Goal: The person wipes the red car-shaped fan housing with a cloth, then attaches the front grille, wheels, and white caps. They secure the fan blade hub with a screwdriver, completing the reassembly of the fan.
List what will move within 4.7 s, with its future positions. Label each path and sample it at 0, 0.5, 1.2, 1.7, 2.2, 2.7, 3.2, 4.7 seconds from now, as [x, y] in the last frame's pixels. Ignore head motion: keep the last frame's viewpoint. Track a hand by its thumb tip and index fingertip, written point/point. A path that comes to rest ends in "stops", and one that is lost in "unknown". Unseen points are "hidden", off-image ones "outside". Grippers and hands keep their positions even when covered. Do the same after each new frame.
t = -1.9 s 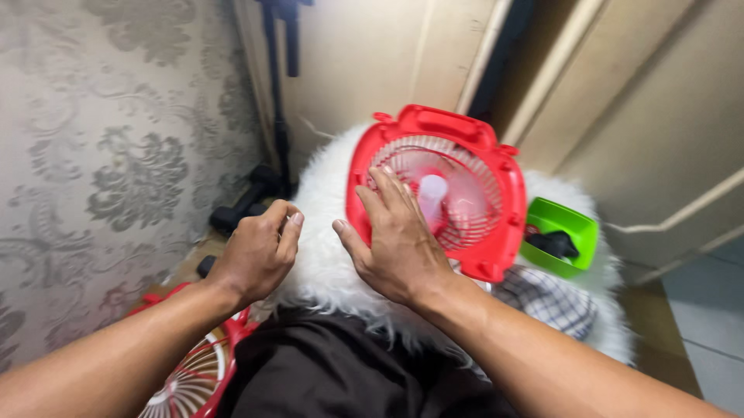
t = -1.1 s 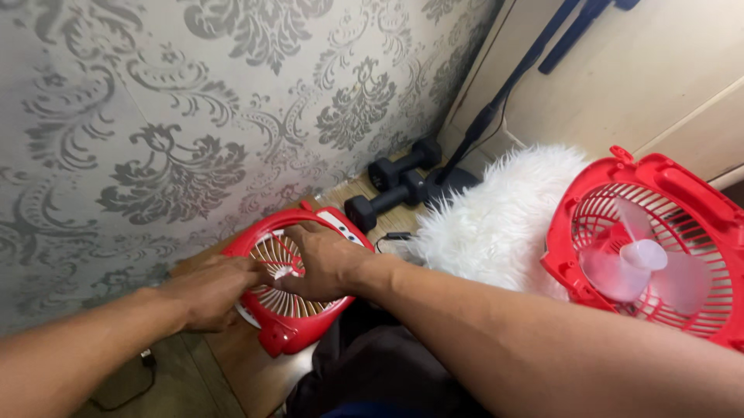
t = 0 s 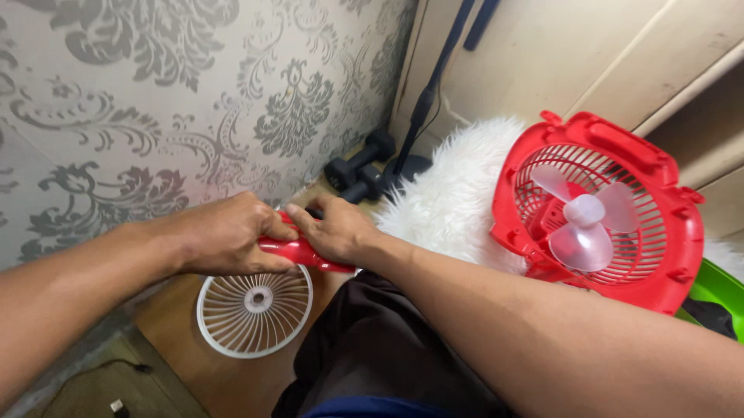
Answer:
red car-face front fan housing: [296, 247] [314, 170] [415, 154] [426, 146] [430, 94] [421, 127] [420, 127] [448, 183]
checkered cloth: [538, 299] [538, 299] [538, 299] [538, 299] [538, 299] [510, 277] [498, 266] [570, 217]
left hand: [288, 271]/[297, 248] [338, 254]/[330, 210] [333, 146]/[317, 123] [342, 137]/[316, 105] [359, 39]/[394, 54] [318, 104]/[353, 109] [303, 101]/[332, 119] [330, 101]/[370, 144]
right hand: [290, 213]/[314, 211] [381, 176]/[391, 157] [477, 155]/[492, 148] [495, 136]/[511, 134] [395, 134]/[398, 81] [396, 185]/[384, 159] [484, 282]/[510, 237] [539, 190]/[545, 176]

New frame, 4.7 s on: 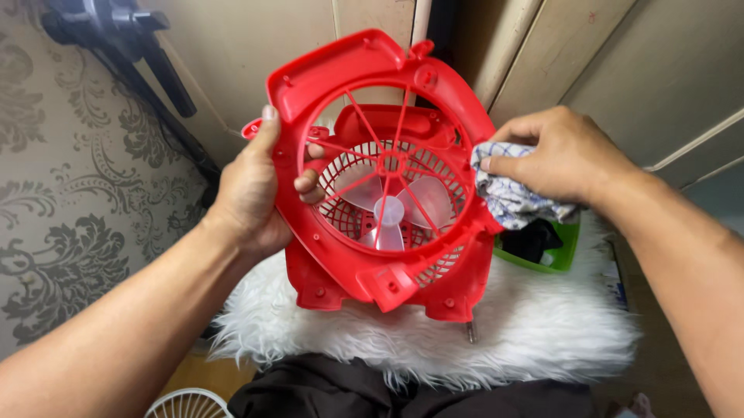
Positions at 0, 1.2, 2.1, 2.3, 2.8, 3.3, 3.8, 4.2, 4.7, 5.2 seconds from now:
red car-face front fan housing: [381, 165] [384, 180] [418, 210] [415, 211] [413, 236] [412, 223] [407, 232] [407, 231] [403, 191] [400, 114]
checkered cloth: [517, 186] [467, 150] [391, 143] [382, 142] [409, 147] [426, 136] [452, 146] [429, 134] [362, 213] [358, 173]
left hand: [264, 102]/[312, 141] [289, 89]/[306, 121] [321, 99]/[353, 138] [321, 96]/[353, 141] [340, 115]/[361, 166] [332, 100]/[358, 156] [312, 125]/[337, 167] [319, 119]/[350, 160] [319, 96]/[377, 116] [299, 110]/[342, 108]
right hand: [486, 165]/[491, 151] [451, 120]/[463, 107] [394, 122]/[363, 111] [397, 147]/[361, 127] [416, 113]/[412, 113] [413, 106]/[417, 93] [452, 122]/[462, 110] [421, 104]/[433, 88] [351, 204]/[333, 175] [365, 191]/[348, 163]

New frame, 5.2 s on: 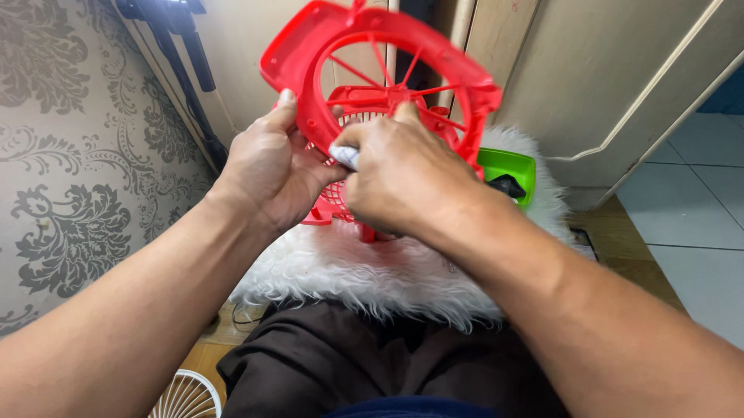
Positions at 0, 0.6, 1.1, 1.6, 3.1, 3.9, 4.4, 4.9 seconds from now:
red car-face front fan housing: [389, 93] [360, 73] [350, 81] [370, 88] [377, 140] [385, 168] [414, 191] [426, 204]
checkered cloth: [345, 156] [395, 160] [446, 151] [449, 186] [471, 132] [458, 126] [338, 130] [408, 106]
left hand: [285, 95]/[330, 90] [289, 78]/[316, 73] [252, 88]/[289, 84] [271, 92]/[304, 89] [247, 81]/[287, 109] [269, 80]/[298, 112] [306, 91]/[330, 126] [296, 79]/[345, 131]
right hand: [357, 175]/[338, 148] [392, 133]/[399, 135] [423, 125]/[411, 136] [435, 170]/[451, 172] [483, 99]/[485, 96] [453, 101]/[464, 95] [354, 140]/[345, 120] [383, 71]/[386, 59]

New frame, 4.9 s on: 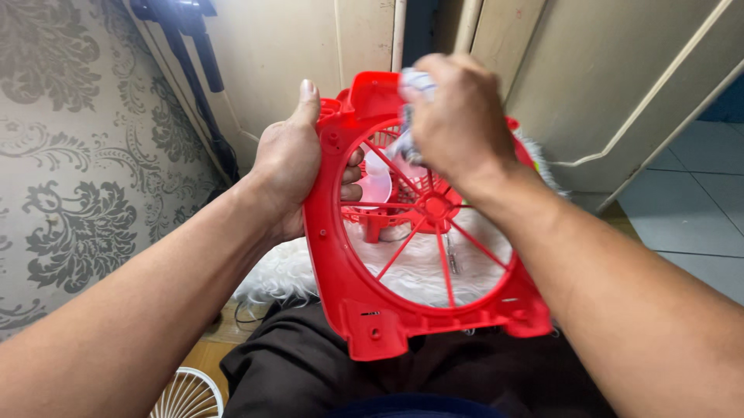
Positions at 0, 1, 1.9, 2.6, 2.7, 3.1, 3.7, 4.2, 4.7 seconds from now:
red car-face front fan housing: [428, 209] [404, 198] [374, 147] [382, 165] [378, 163] [399, 177] [371, 75] [398, 111] [388, 123]
checkered cloth: [413, 114] [437, 133] [363, 195] [340, 170] [362, 154] [396, 147] [492, 95] [519, 180] [513, 192]
left hand: [305, 84]/[350, 136] [271, 53]/[318, 133] [240, 86]/[291, 115] [248, 79]/[288, 113] [244, 78]/[288, 117] [281, 77]/[311, 118] outside/[293, 34] [356, 183]/[377, 112] [265, 102]/[304, 105]
right hand: [390, 79]/[393, 68] [433, 119]/[435, 106] [381, 215]/[350, 201] [368, 178]/[346, 147] [378, 173]/[354, 152] [408, 161]/[389, 141] [526, 5]/[459, 41] [509, 107]/[481, 114] [500, 116]/[467, 134]

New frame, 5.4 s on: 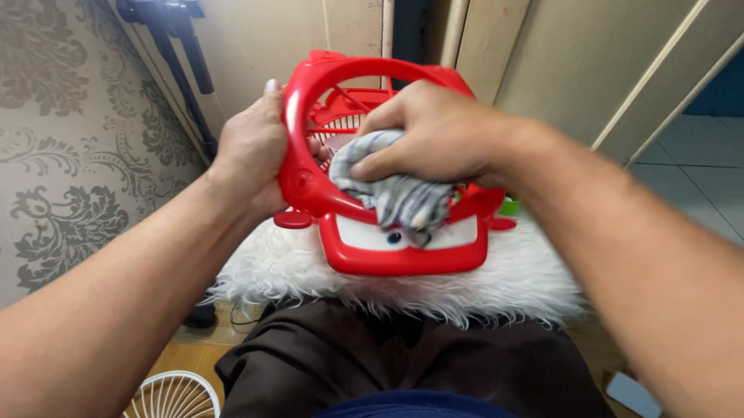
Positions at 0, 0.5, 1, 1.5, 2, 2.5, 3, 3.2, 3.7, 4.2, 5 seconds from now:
red car-face front fan housing: [384, 157] [385, 177] [372, 161] [359, 152] [370, 132] [365, 152] [362, 119] [369, 115] [320, 120] [316, 108] [365, 176]
checkered cloth: [389, 186] [342, 130] [470, 98] [413, 216] [396, 124] [388, 142] [421, 158] [407, 128] [407, 193] [440, 244] [524, 243]
left hand: [269, 86]/[303, 99] [286, 79]/[326, 93] [284, 66]/[304, 58] [256, 70]/[270, 63] [253, 48]/[280, 47] [269, 59]/[291, 49] [247, 41]/[273, 37] [251, 35]/[277, 38] [201, 48]/[232, 77] [191, 41]/[218, 34] [270, 91]/[282, 127]
right hand: [367, 175]/[362, 162] [329, 92]/[343, 103] [465, 73]/[479, 59] [405, 200]/[410, 197] [384, 115]/[388, 102] [373, 139]/[373, 127] [415, 127]/[426, 126] [388, 111]/[396, 97] [393, 186]/[379, 171] [422, 235]/[405, 213] [492, 111]/[478, 114]

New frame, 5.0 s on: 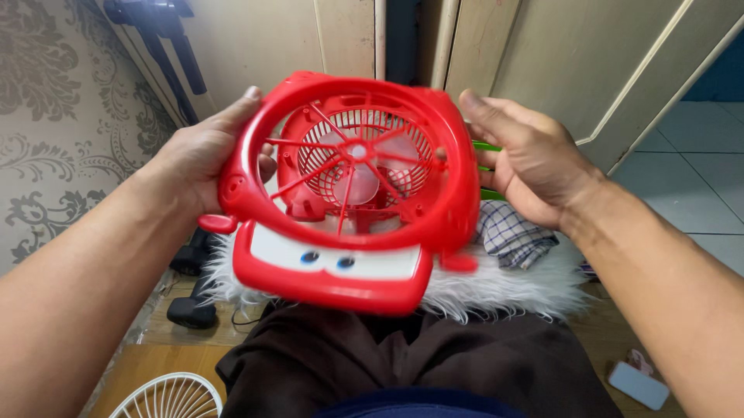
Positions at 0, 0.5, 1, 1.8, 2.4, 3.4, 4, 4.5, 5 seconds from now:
red car-face front fan housing: [351, 174] [371, 195] [393, 96] [387, 138] [359, 137] [360, 156] [365, 153] [355, 168] [357, 173]
red rear fan body with blades: [366, 157] [366, 157] [366, 157] [366, 157] [366, 157] [366, 157] [342, 169] [332, 182] [331, 181]
left hand: [251, 92]/[266, 128] [231, 60]/[300, 116] [321, 132]/[335, 144] [290, 121]/[296, 128] [294, 145]/[294, 152] [302, 157]/[302, 179] [293, 147]/[298, 161] [274, 170]/[282, 180] [283, 176]/[286, 188]
right hand: [475, 103]/[463, 106] [455, 141]/[461, 131] [456, 148]/[454, 165] [462, 155]/[497, 146] [422, 150]/[452, 157] [419, 169]/[439, 182] [437, 151]/[439, 175] [434, 160]/[453, 175] [432, 167]/[452, 180]

